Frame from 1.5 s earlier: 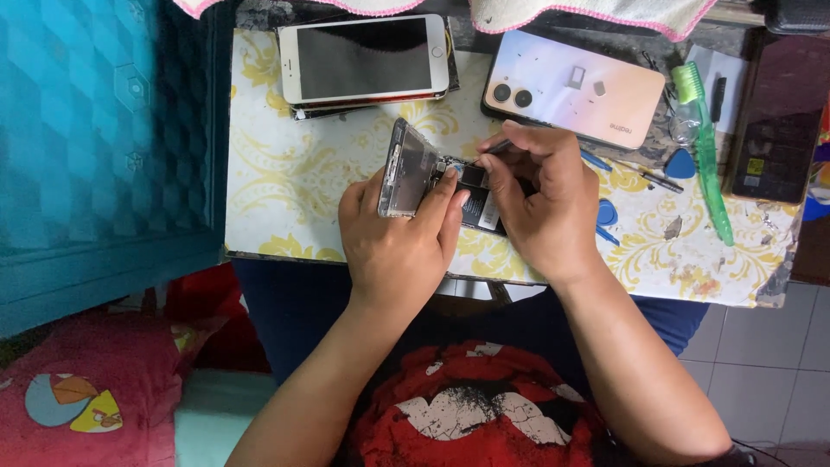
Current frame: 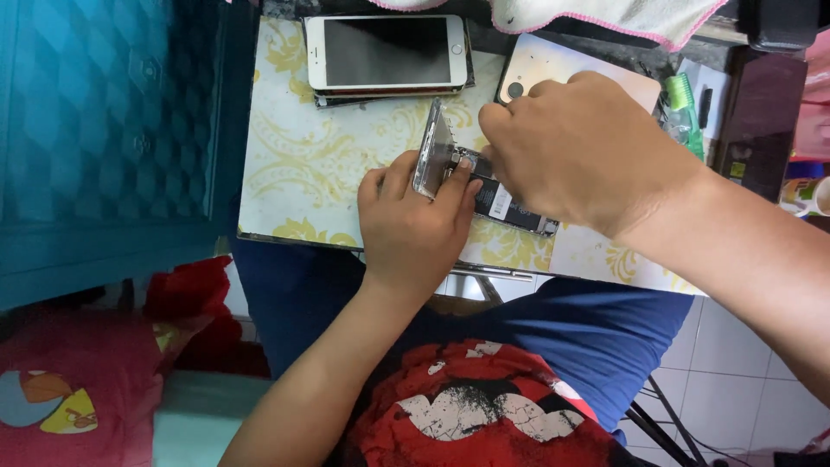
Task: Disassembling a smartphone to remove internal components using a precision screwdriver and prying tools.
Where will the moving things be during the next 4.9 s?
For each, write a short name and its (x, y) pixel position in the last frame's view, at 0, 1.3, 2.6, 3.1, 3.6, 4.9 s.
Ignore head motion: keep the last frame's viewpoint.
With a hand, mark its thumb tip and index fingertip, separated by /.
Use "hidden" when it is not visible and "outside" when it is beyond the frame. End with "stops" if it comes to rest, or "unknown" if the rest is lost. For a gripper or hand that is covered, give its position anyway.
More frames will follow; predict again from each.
black precision screwdriver: hidden (539, 133) (522, 88) (521, 94) (522, 153) (512, 158)
right hand: (489, 146)/(525, 150) (529, 144)/(527, 137) (513, 92)/(515, 69) (516, 105)/(531, 61) (515, 161)/(536, 112) (505, 169)/(521, 123)

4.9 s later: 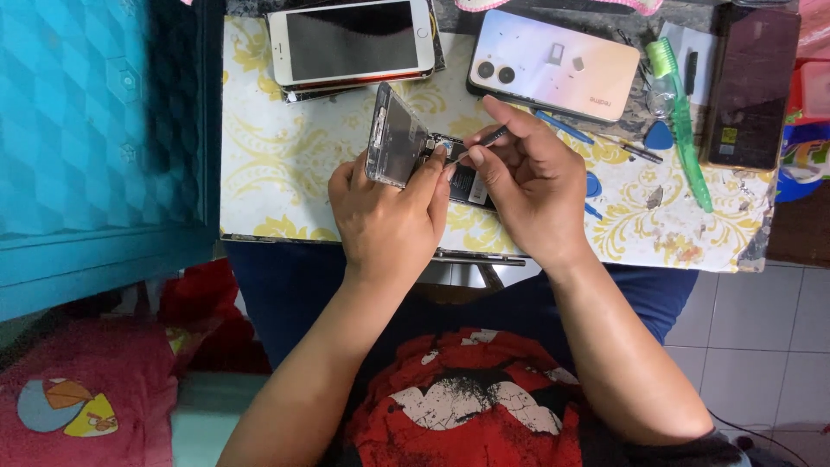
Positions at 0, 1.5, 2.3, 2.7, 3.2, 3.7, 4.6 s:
black precision screwdriver: (482, 141) (495, 131) (460, 114) (460, 115) (459, 116) (458, 117) hidden
left hand: (444, 169)/(442, 151) (450, 170)/(440, 151) (457, 173)/(439, 149) stops
right hand: (476, 153)/(488, 104) (491, 138)/(507, 92) (464, 118)/(461, 75) (461, 121)/(459, 81) (459, 121)/(454, 84) (461, 123)/(451, 87) (438, 123)/(474, 107)

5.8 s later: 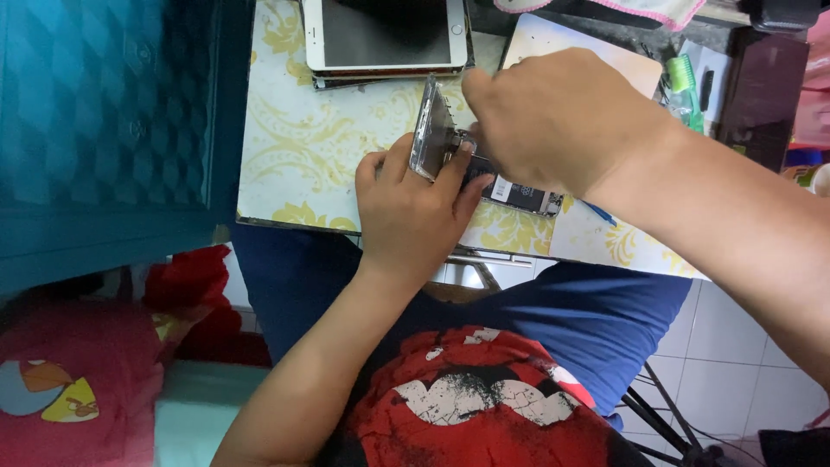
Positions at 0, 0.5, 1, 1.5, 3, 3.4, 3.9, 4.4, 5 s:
black precision screwdriver: hidden hidden hidden (484, 114) (597, 115) (590, 115) (601, 127) (607, 121) (599, 122)
right hand: (480, 128)/(506, 110) (500, 121)/(520, 137) (515, 138)/(503, 106) (488, 95)/(543, 102) (587, 116)/(600, 106) (589, 116)/(596, 108) (596, 128)/(604, 120) (596, 115)/(614, 111) (583, 118)/(597, 121)

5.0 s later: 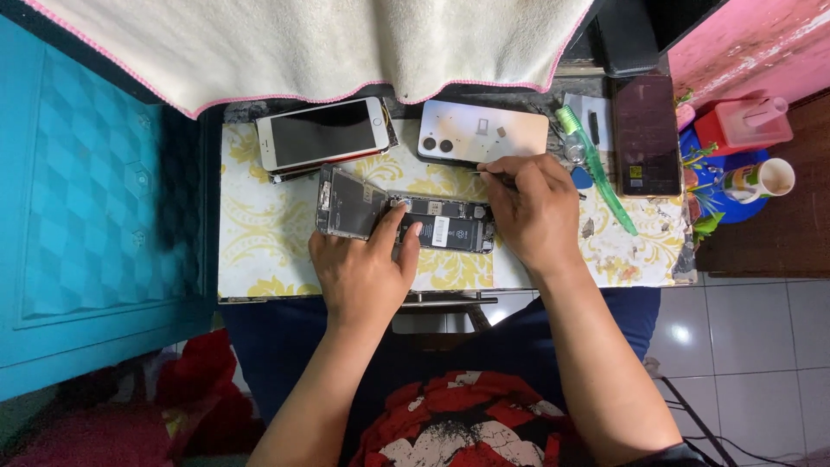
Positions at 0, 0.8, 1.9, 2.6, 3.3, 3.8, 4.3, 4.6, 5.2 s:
opened smartphone with hinged display: (412, 217) (405, 216) (396, 210) (394, 211) (391, 212) (392, 211) (391, 211) (392, 212) (401, 212)
black precision screwdriver: (498, 174) (504, 174) (446, 199) (446, 200) (444, 202) (441, 202) (440, 201) (440, 202) (466, 189)
left hand: (410, 231)/(400, 214) (405, 224)/(404, 213) (414, 225)/(405, 204) (404, 222)/(409, 211) (403, 211)/(413, 198) (403, 212)/(415, 198) (404, 210)/(416, 199) (402, 222)/(413, 210) (408, 228)/(404, 209)
right hand: (487, 173)/(494, 174) (489, 170)/(500, 172) (446, 203)/(451, 182) (449, 203)/(452, 177) (443, 209)/(452, 169) (441, 209)/(447, 170) (439, 211)/(446, 169) (438, 212)/(445, 172) (459, 197)/(472, 156)

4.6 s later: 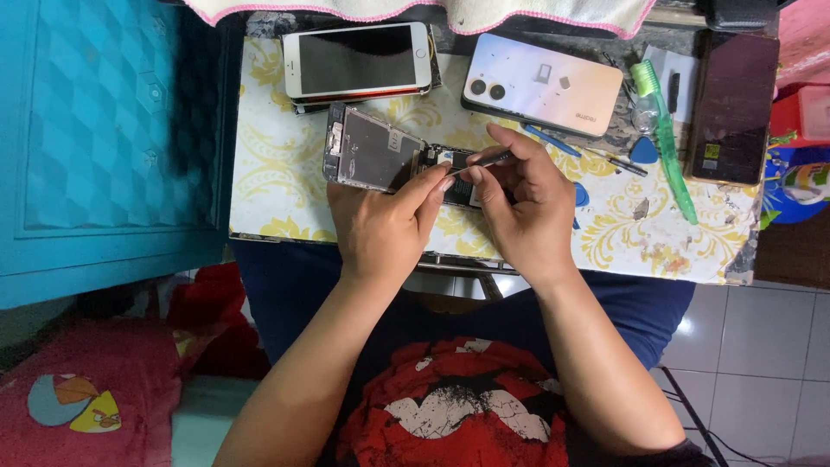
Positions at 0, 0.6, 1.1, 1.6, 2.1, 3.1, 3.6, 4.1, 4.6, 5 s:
opened smartphone with hinged display: (428, 166) (436, 168) (437, 161) (427, 153) (433, 155) (446, 163) (441, 165) stops
black precision screwdriver: (482, 162) (515, 150) (520, 147) (516, 149) (514, 149) (507, 149) (504, 137) (479, 127) (470, 134) (472, 132)
left hand: (438, 180)/(452, 167) (442, 187)/(440, 165) (441, 187)/(444, 158) (447, 179)/(451, 140) (440, 182)/(450, 150) (452, 194)/(444, 154) stops
right hand: (478, 173)/(495, 126) (505, 159)/(531, 111) (510, 156)/(536, 109) (510, 155)/(536, 109) (509, 159)/(533, 109) (501, 155)/(522, 112) (498, 146)/(515, 102) (476, 132)/(485, 82) (468, 141)/(475, 96) (470, 137)/(477, 92)

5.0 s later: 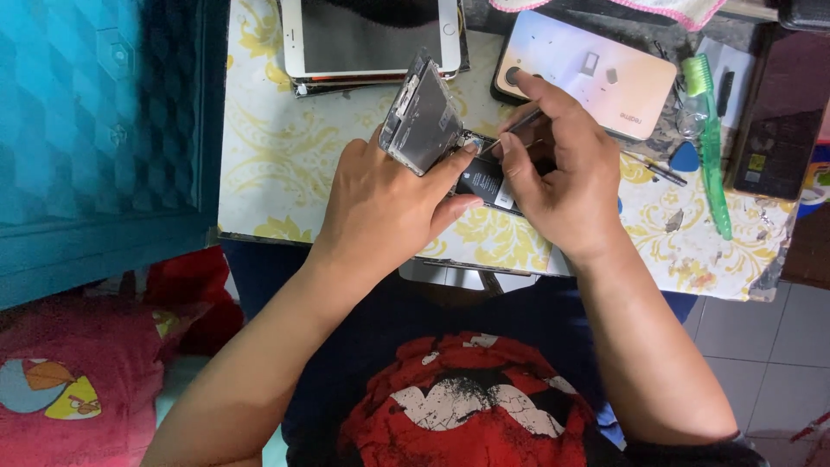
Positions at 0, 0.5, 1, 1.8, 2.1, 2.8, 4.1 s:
black precision screwdriver: (512, 128) (511, 129) (498, 139) hidden hidden hidden hidden
right hand: (508, 134)/(523, 81) (504, 140)/(519, 87) (500, 147)/(497, 101) (513, 136)/(533, 147) (494, 147)/(534, 152) (521, 138)/(520, 143) (518, 118)/(542, 144)

